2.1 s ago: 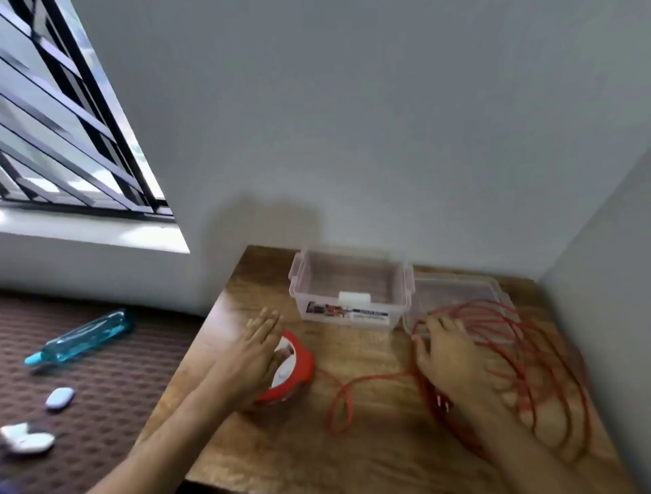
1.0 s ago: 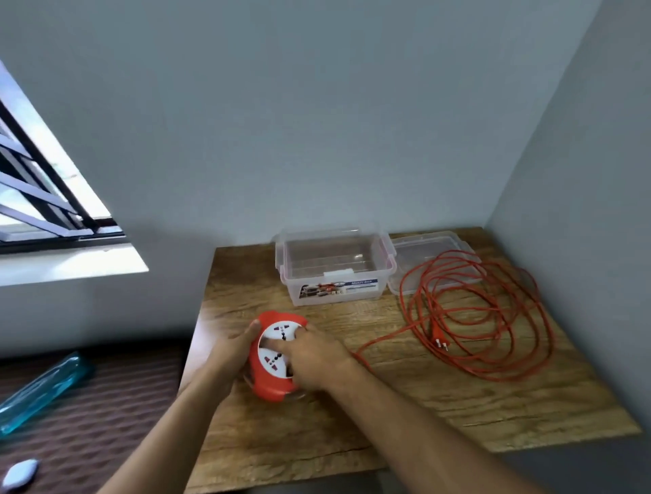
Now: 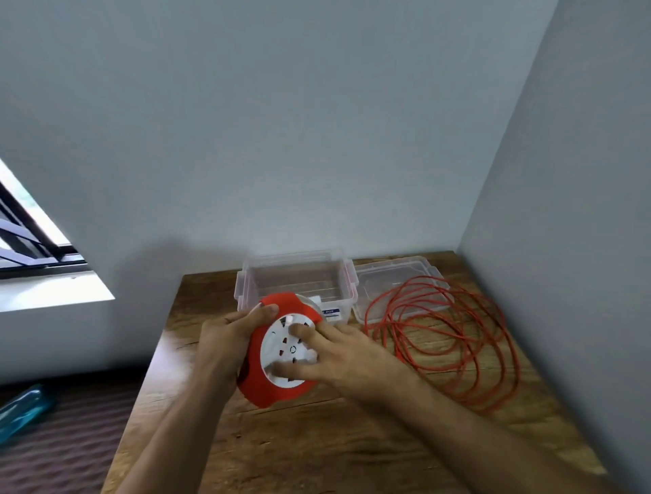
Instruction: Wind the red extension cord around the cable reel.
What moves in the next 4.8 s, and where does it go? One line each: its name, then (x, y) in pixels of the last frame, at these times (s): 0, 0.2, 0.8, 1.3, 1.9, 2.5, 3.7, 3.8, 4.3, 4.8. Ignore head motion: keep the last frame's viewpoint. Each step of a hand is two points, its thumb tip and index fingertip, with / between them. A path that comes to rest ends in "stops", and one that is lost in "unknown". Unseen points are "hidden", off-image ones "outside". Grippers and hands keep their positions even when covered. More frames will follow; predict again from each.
red and white cable reel: (284, 349) (289, 348) (310, 331) (298, 340) (320, 318) (308, 335) (316, 325) (317, 324) (324, 321) (318, 336)
red extension cord with plug: (445, 338) (446, 332) (441, 343) (446, 324) (438, 342) (447, 326) (449, 326) (448, 329) (445, 345) (444, 325)
left hand: (274, 307)/(271, 313) (291, 305)/(286, 314) (296, 300)/(295, 302) (302, 295)/(294, 304) (319, 287)/(313, 284) (322, 292)/(311, 298) (320, 283)/(316, 296) (320, 281)/(315, 292) (319, 286)/(313, 288) (322, 290)/(315, 301)
right hand: (315, 384)/(273, 360) (313, 375)/(274, 352) (317, 331)/(319, 327) (318, 351)/(290, 344) (315, 303)/(324, 314) (340, 345)/(300, 345) (338, 343)/(300, 333) (334, 348)/(300, 332) (332, 331)/(340, 315) (352, 349)/(312, 353)

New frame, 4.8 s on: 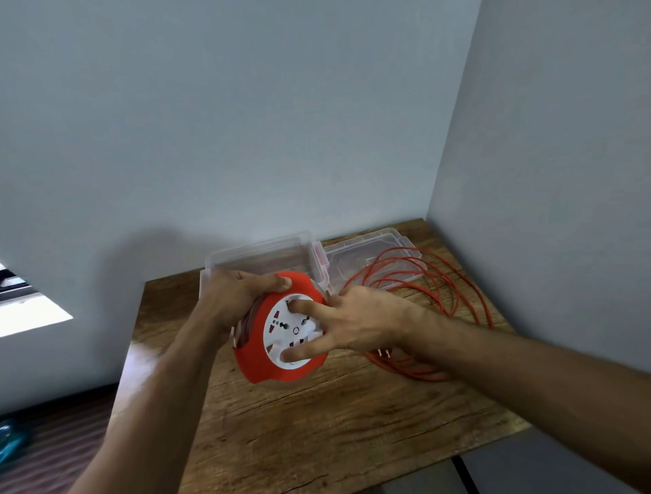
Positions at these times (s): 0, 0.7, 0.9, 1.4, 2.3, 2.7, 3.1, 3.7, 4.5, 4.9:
red and white cable reel: (285, 328) (297, 324) (297, 321) (289, 330) (289, 334) (300, 321) (299, 328) (289, 324) (292, 326) (300, 316)
red extension cord with plug: (419, 292) (419, 310) (423, 306) (423, 299) (421, 304) (421, 313) (423, 310) (421, 303) (421, 306) (422, 315)
left hand: (286, 279)/(281, 290) (288, 284)/(281, 291) (283, 280)/(280, 290) (292, 286)/(285, 291) (289, 287)/(286, 292) (299, 285)/(295, 284) (290, 288)/(288, 295) (292, 281)/(284, 284) (287, 281)/(283, 291) (297, 284)/(288, 278)
right hand: (326, 333)/(282, 345) (298, 318)/(300, 330) (316, 329)/(312, 307) (313, 352)/(275, 339) (315, 351)/(273, 344) (292, 311)/(312, 301) (319, 341)/(309, 309) (302, 347)/(273, 315) (327, 336)/(281, 339) (288, 325)/(312, 287)

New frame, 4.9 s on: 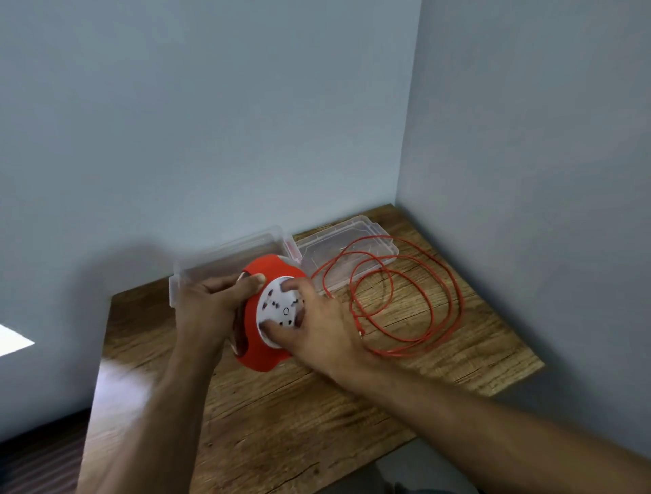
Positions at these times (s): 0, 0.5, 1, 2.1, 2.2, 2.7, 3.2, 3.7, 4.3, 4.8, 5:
red and white cable reel: (273, 311) (271, 331) (275, 311) (274, 327) (272, 329) (280, 321) (277, 333) (275, 311) (274, 321) (282, 308) (275, 310)
red extension cord with plug: (393, 295) (388, 285) (381, 292) (380, 286) (384, 292) (387, 295) (383, 292) (382, 296) (386, 291) (386, 298) (388, 300)
left hand: (266, 279)/(257, 274) (256, 293)/(256, 298) (271, 273)/(263, 270) (268, 286)/(265, 291) (274, 285)/(266, 289) (266, 284)/(262, 287) (276, 286)/(271, 294) (261, 274)/(257, 278) (269, 274)/(268, 286) (277, 272)/(273, 272) (266, 275)/(262, 273)
right hand: (262, 321)/(284, 280) (304, 341)/(267, 332) (267, 316)/(285, 279) (303, 341)/(262, 334) (287, 351)/(264, 314) (302, 331)/(296, 301) (301, 349)/(261, 332) (294, 310)/(302, 283) (308, 334)/(266, 334) (273, 302)/(301, 284) (276, 314)/(290, 306)

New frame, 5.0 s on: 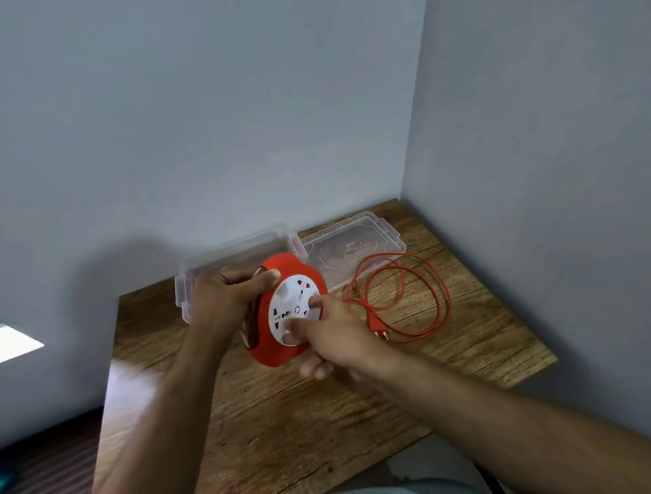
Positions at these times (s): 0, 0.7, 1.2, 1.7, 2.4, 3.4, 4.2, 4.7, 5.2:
red and white cable reel: (287, 309) (283, 327) (289, 299) (285, 297) (281, 319) (291, 333) (291, 320) (288, 346) (290, 326)
red extension cord with plug: (400, 296) (402, 280) (399, 296) (403, 293) (401, 300) (420, 282) (394, 301) (401, 293) (400, 296)
left hand: (277, 273)/(273, 271) (276, 281)/(274, 293) (280, 269)/(274, 265) (273, 264)/(273, 273) (284, 277)/(282, 288) (282, 291)/(283, 303) (290, 288)/(288, 290) (285, 301)/(283, 314) (284, 289)/(283, 297)
right hand: (287, 312)/(301, 304) (323, 335)/(272, 341) (277, 291)/(304, 280) (305, 309)/(287, 268) (299, 341)/(268, 314) (322, 332)/(285, 343) (283, 327)/(307, 295) (320, 350)/(286, 347) (295, 352)/(282, 309)

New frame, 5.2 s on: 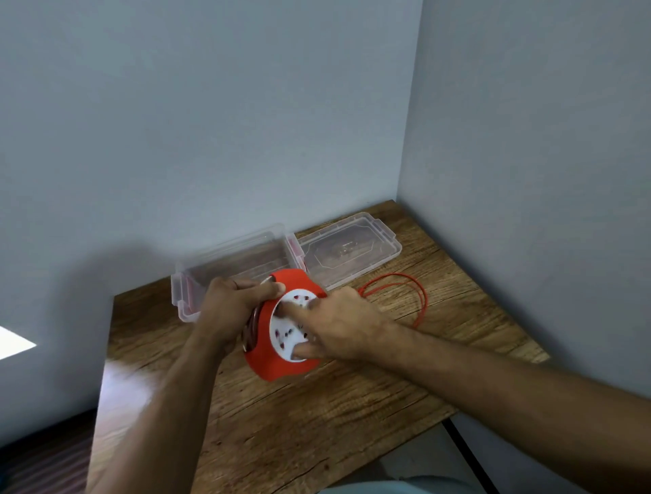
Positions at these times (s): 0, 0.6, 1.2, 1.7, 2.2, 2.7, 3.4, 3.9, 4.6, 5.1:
red and white cable reel: (288, 324) (285, 310) (286, 314) (296, 310) (293, 340) (286, 327) (297, 292) (296, 291) (286, 309) (292, 303)
red extension cord with plug: (397, 294) (396, 279) (399, 283) (381, 297) (397, 302) (393, 307) (362, 258) (335, 257) (332, 267) (330, 274)
left hand: (281, 286)/(280, 295) (267, 276)/(269, 284) (275, 281)/(274, 289) (290, 285)/(286, 291) (285, 297)/(285, 308) (282, 286)/(280, 297) (285, 266)/(280, 280) (287, 277)/(278, 282) (277, 276)/(275, 279) (281, 276)/(280, 276)
right hand: (293, 349)/(279, 307) (317, 325)/(284, 311) (294, 337)/(269, 298) (290, 297)/(299, 307) (326, 347)/(286, 353) (296, 351)/(272, 313) (303, 306)/(280, 274) (284, 292)/(314, 263) (305, 327)/(282, 295) (288, 323)/(278, 282)

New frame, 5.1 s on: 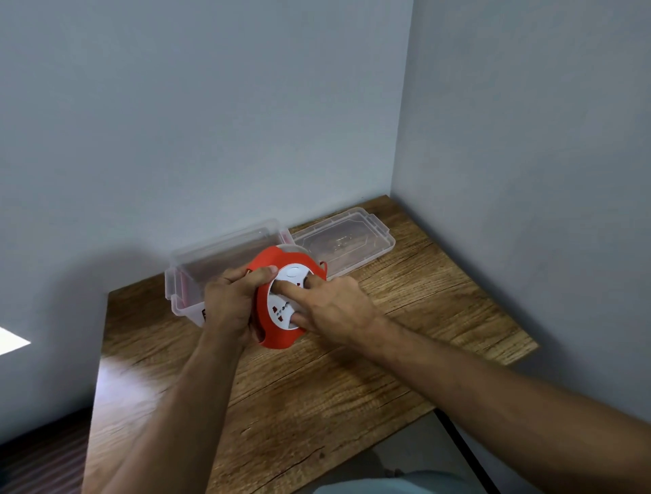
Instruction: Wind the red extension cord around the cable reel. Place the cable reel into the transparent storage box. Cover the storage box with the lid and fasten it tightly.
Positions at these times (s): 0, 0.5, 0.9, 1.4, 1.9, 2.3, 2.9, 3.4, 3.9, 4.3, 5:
red and white cable reel: (287, 295) (293, 295) (282, 299) (254, 275) (215, 239) (232, 260) (252, 282) (255, 283) (249, 288) stops
red extension cord with plug: (323, 267) (341, 267) (329, 259) (300, 224) (265, 202) (275, 226) hidden hidden (289, 272) stops
transparent plastic box lid: (342, 243) (342, 243) (342, 243) (342, 243) (342, 243) (342, 243) (342, 243) (342, 243) (342, 243) (342, 243) (303, 198)
left hand: (276, 269)/(275, 269) (282, 273)/(278, 275) (258, 282)/(261, 277) (216, 264)/(221, 251) (176, 221)/(178, 225) (199, 243)/(206, 247) (223, 269)/(217, 274) (236, 291)/(225, 272) (246, 296)/(216, 262) (244, 292)/(213, 262) (222, 274)/(217, 264)
right hand: (283, 316)/(272, 275) (281, 281)/(307, 277) (315, 277)/(338, 276) (281, 255)/(286, 249) (249, 217)/(263, 196) (262, 242)/(260, 225) (277, 256)/(276, 251) (282, 256)/(277, 240) (286, 250)/(281, 248) (324, 260)/(324, 258) (320, 215)/(331, 216)

